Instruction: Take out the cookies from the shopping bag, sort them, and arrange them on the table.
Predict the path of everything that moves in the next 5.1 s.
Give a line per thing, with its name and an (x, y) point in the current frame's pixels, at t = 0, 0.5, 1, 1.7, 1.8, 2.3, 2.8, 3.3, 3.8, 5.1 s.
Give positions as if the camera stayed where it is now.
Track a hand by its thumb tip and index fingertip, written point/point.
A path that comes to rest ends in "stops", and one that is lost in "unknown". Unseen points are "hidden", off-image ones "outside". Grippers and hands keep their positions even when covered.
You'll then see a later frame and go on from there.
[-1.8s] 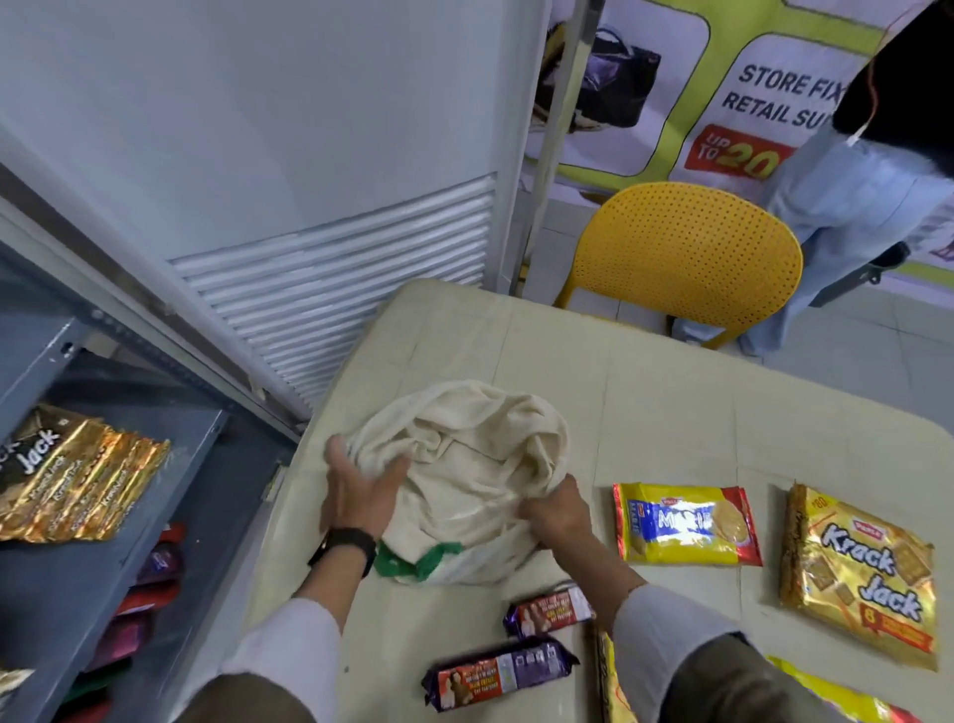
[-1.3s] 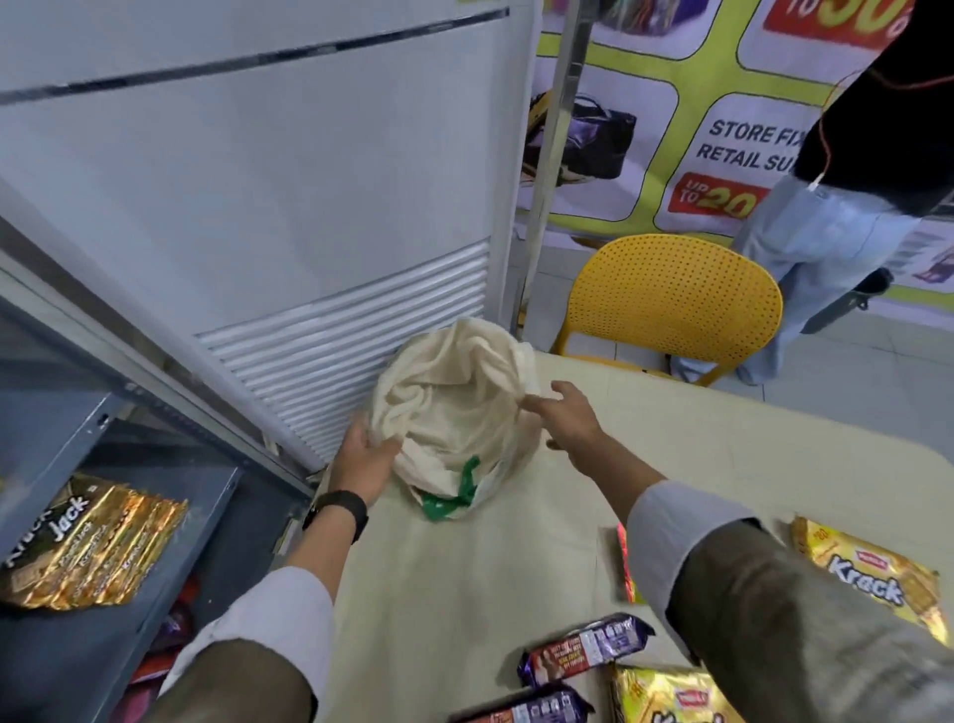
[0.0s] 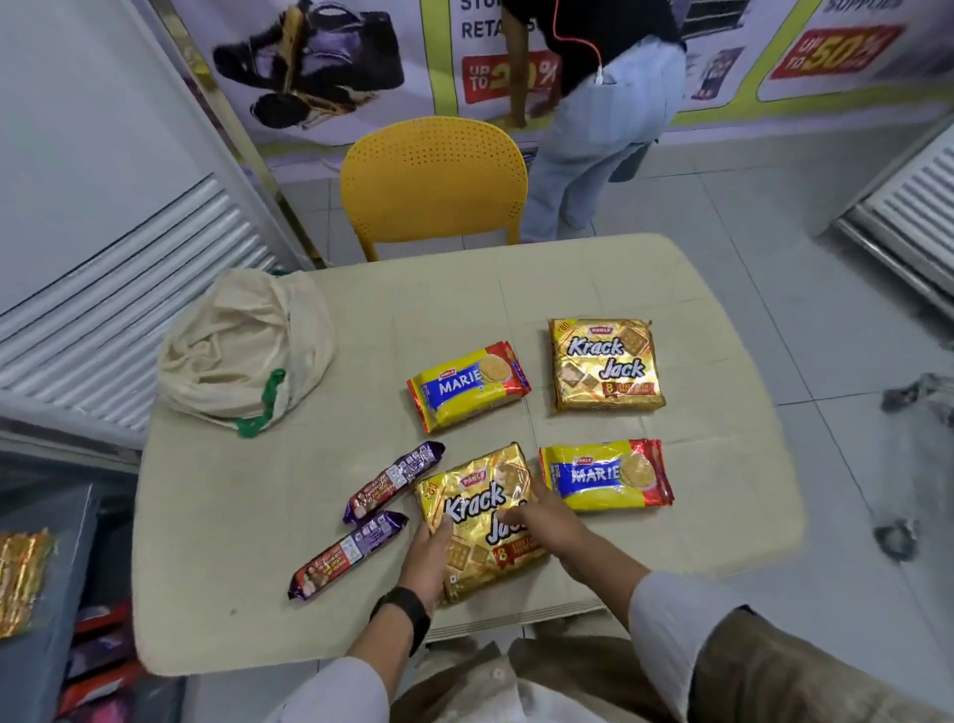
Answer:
gold Krack Jack pack: (483, 519) (572, 398) (625, 328) (609, 346) stops
yellow Marie biscuit pack: (605, 476) (605, 476) (605, 476) (604, 477) (605, 476) (543, 463) (477, 369) stops
purple cookie pack: (347, 555) (347, 555) (347, 555) (347, 555) (347, 555) (347, 555) (347, 555) (352, 549) (357, 544) (392, 475)
left hand: (450, 512)/(438, 510) (525, 387)/(513, 381) (600, 317)/(561, 325) (567, 454)/(554, 457) (570, 452)/(563, 459) (479, 445)/(499, 450) (409, 353)/(441, 370) (410, 356)/(428, 371) (289, 518)/(303, 516) (348, 504)/(351, 512)
right hand: (499, 521)/(517, 472) (593, 414)/(606, 375) (644, 341)/(643, 327) (657, 478)/(657, 464) (652, 485)/(642, 470) (587, 464)/(575, 444) (518, 349)/(511, 354) (518, 355)/(517, 353) (453, 478)/(446, 468) (429, 459)/(417, 447)

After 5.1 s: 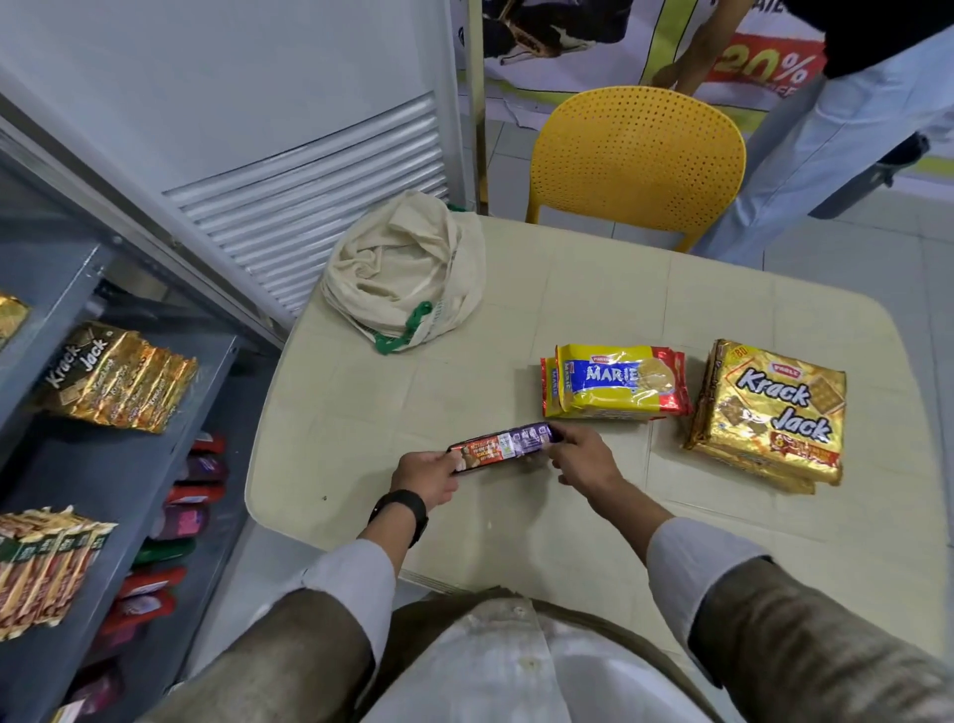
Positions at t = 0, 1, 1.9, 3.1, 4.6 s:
purple cookie pack: (502, 446) (449, 434) (454, 450) (446, 402) (448, 380)
left hand: (457, 457)/(460, 466) (403, 447)/(401, 424) (406, 391)/(412, 400) (397, 424)/(401, 411) (510, 483)/(523, 478)
right hand: (547, 448)/(536, 431) (496, 444)/(494, 410) (487, 409)/(489, 415) (498, 424)/(496, 405) (616, 495)/(609, 483)

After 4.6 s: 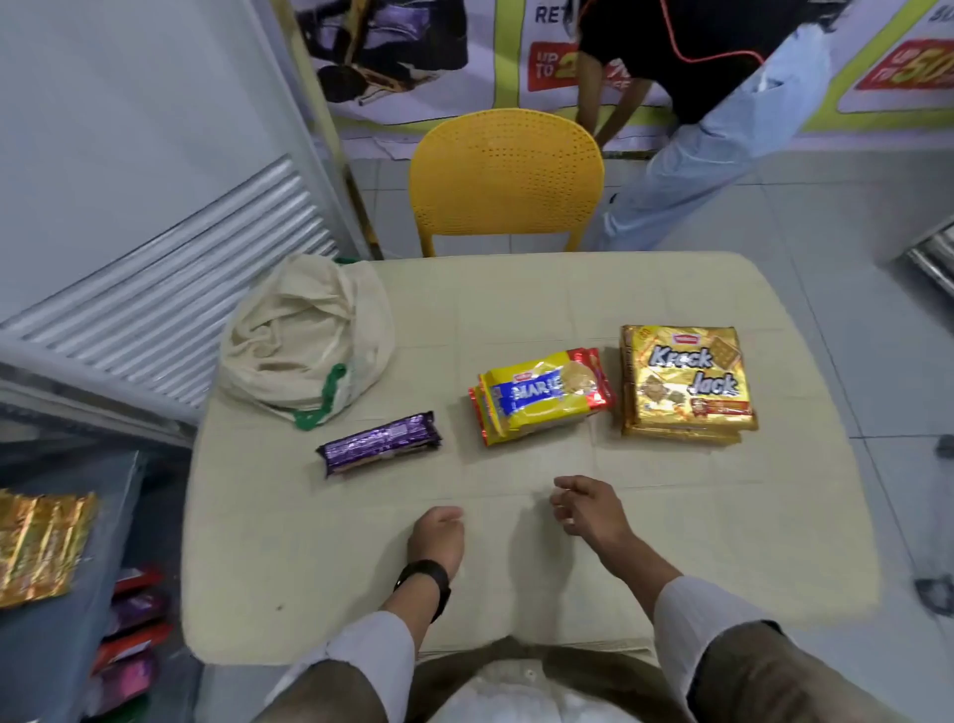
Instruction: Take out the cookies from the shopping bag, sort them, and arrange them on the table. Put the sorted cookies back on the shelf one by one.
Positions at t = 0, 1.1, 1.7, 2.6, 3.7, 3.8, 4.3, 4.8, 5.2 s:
gold Krack Jack pack: (687, 379) (680, 377) (757, 396) outside outside outside outside outside outside
gold Krack Jack pack: (683, 435) (680, 436) (748, 480) outside outside outside outside outside outside
left hand: (467, 525)/(478, 516) (656, 374)/(629, 385) (733, 413)/(685, 397) outside outside outside outside outside (105, 689)/(153, 652)
right hand: (569, 502)/(561, 492) (741, 367)/(706, 383) (843, 390)/(785, 396) outside outside outside outside outside (397, 573)/(378, 551)

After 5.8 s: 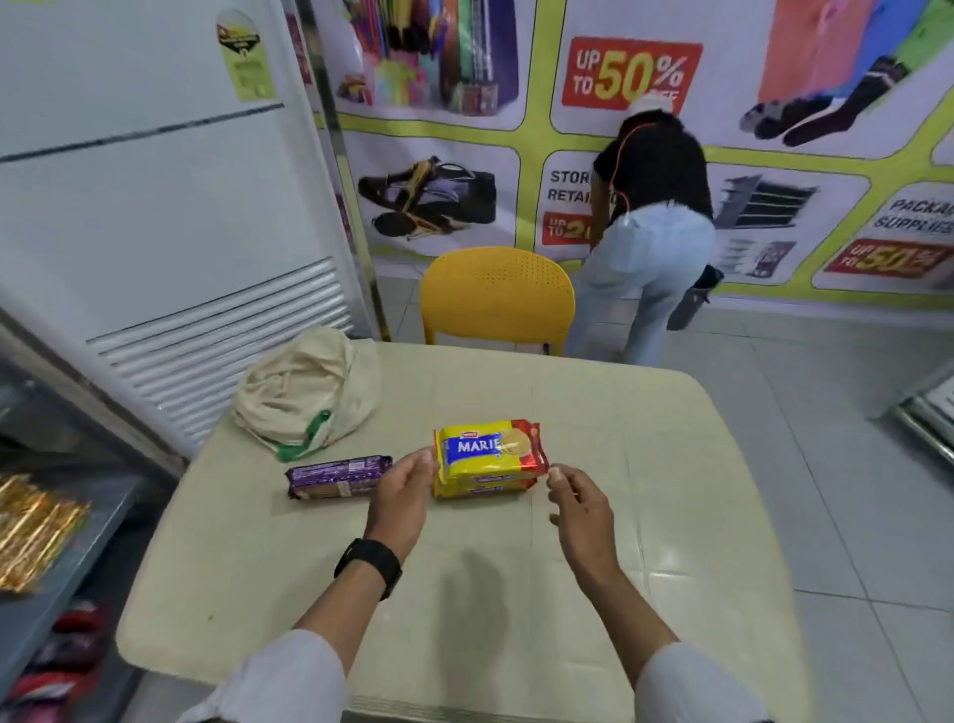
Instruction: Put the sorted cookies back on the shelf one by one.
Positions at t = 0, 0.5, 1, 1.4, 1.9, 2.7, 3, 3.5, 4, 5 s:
yellow Marie biscuit pack: (489, 450) (489, 450) (488, 458) (423, 437) outside hidden outside outside outside outside
yellow Marie biscuit pack: (486, 486) (489, 485) (492, 498) (440, 484) outside outside outside outside outside outside
left hand: (428, 457)/(448, 455) (444, 445)/(432, 445) (446, 452)/(457, 462) (349, 449)/(374, 446) outside unknown
right hand: (555, 468)/(544, 467) (534, 432)/(539, 427) (525, 435)/(509, 439) (456, 394)/(436, 403) outside outside outside outside outside outside

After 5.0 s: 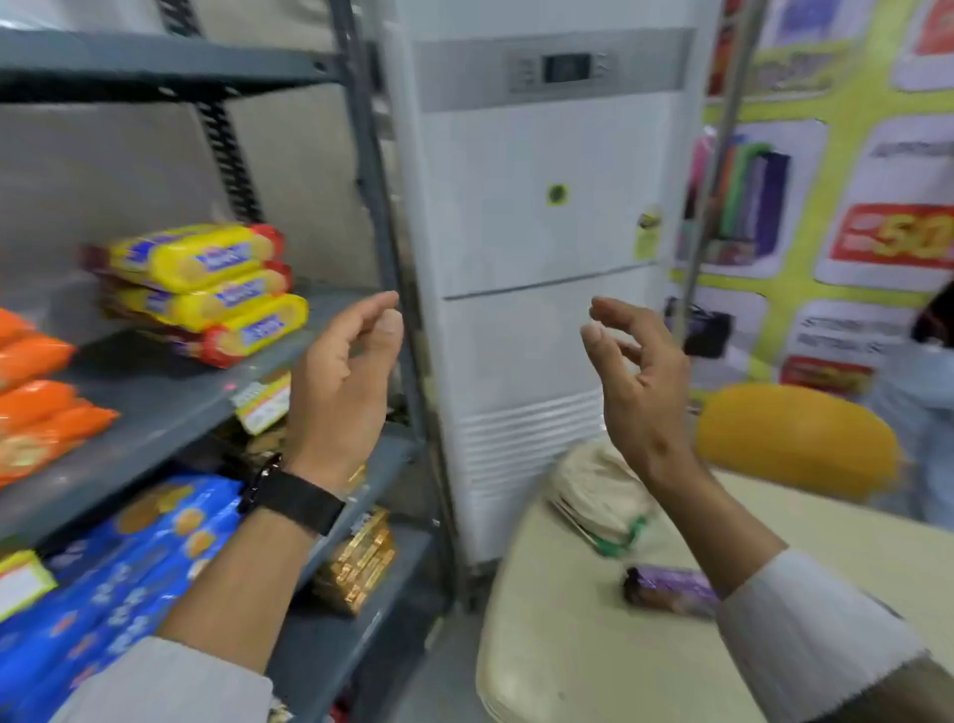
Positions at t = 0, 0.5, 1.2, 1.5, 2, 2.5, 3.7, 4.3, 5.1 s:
purple cookie pack: (671, 581) (671, 581) (677, 583) (672, 571) (532, 476) outside outside outside outside
purple cookie pack: (669, 602) (669, 602) (680, 601) (677, 594) (544, 506) outside outside outside outside
left hand: (413, 324)/(422, 306) (668, 526)/(674, 521) (642, 550)/(645, 563) (630, 545)/(643, 560) (467, 482)/(484, 494) outside unknown
right hand: (615, 335)/(614, 316) (795, 556)/(789, 550) (719, 566)/(708, 574) (712, 547)/(697, 563) (561, 440)/(555, 458) outside outside outside outside

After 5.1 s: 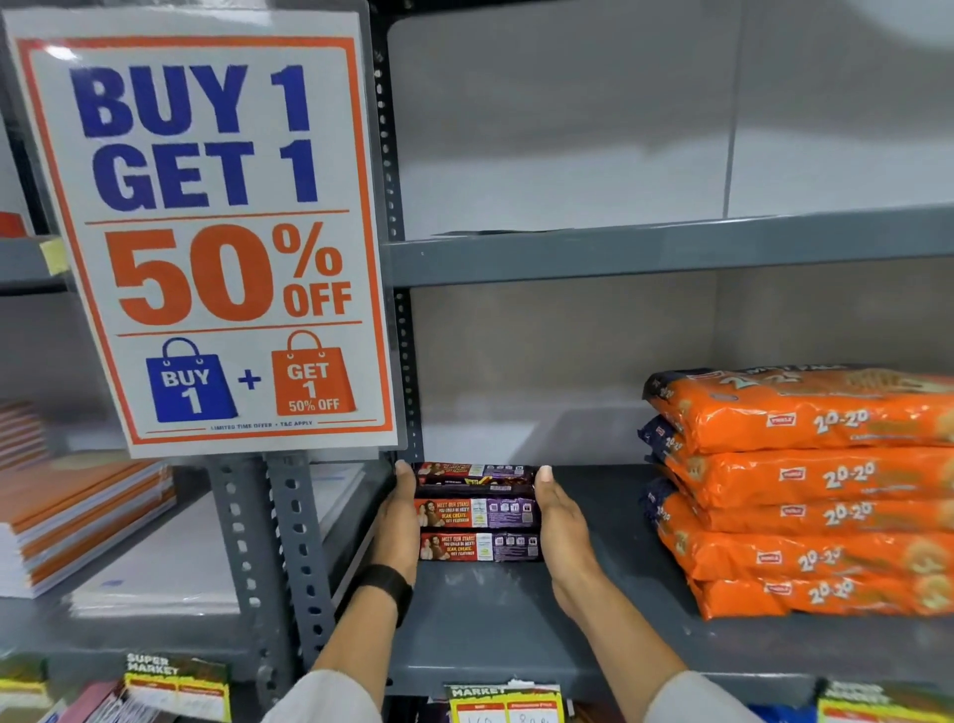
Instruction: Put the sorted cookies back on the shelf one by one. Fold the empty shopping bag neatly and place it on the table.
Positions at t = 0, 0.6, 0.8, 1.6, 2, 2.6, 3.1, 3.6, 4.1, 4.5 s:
left hand: (402, 461)/(442, 480) (399, 481)/(434, 487) (426, 509)/(411, 483) unknown
right hand: (542, 471)/(519, 479) (560, 477)/(549, 475) (606, 516)/(606, 484) unknown

